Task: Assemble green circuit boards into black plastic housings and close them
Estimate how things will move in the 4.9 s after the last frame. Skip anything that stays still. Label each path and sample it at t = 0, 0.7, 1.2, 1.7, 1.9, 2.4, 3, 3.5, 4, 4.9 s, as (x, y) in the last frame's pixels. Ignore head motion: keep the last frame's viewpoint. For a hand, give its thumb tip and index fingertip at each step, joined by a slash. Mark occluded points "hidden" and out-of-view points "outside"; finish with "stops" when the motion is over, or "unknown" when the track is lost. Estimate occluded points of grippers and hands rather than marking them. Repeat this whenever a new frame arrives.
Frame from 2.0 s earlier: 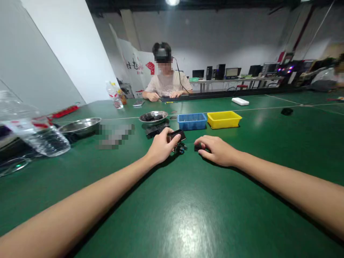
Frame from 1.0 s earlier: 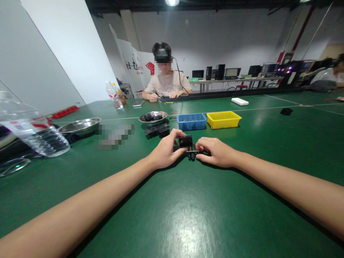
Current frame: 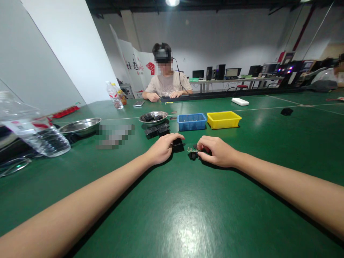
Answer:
left hand: (170, 148)/(184, 141) (182, 150)/(184, 138) (187, 153)/(186, 140) (188, 155)/(181, 144) (187, 155)/(180, 145) (185, 150)/(182, 141) (182, 148)/(182, 141) (178, 147)/(183, 137) stops
right hand: (199, 154)/(201, 153) (198, 150)/(196, 149) (199, 150)/(190, 148) (199, 150)/(193, 148) (198, 150)/(194, 148) (199, 150)/(195, 148) (199, 150)/(195, 148) (198, 148)/(196, 148) (198, 148)/(199, 151) (203, 144)/(201, 141)

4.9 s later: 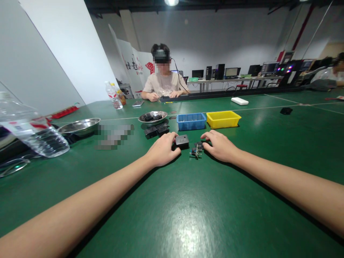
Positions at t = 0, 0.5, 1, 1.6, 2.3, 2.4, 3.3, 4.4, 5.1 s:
black plastic housing cover: (203, 145) (203, 144) (204, 134) (206, 134) (205, 137) (204, 137) (205, 142) hidden hidden
right hand: (203, 143)/(201, 140) (202, 150)/(201, 142) (205, 137)/(203, 132) (207, 136)/(202, 136) (207, 140)/(201, 136) (208, 141)/(200, 136) (208, 142)/(200, 141) (197, 153)/(195, 153) (198, 153)/(198, 151)

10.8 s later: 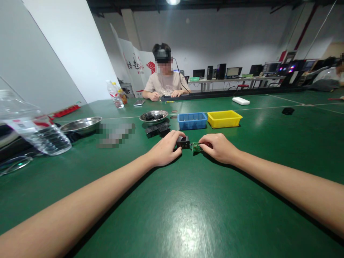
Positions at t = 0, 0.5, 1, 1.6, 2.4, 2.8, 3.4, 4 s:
left hand: (180, 148)/(186, 140) (177, 148)/(185, 138) (184, 148)/(185, 141) (186, 152)/(188, 144) stops

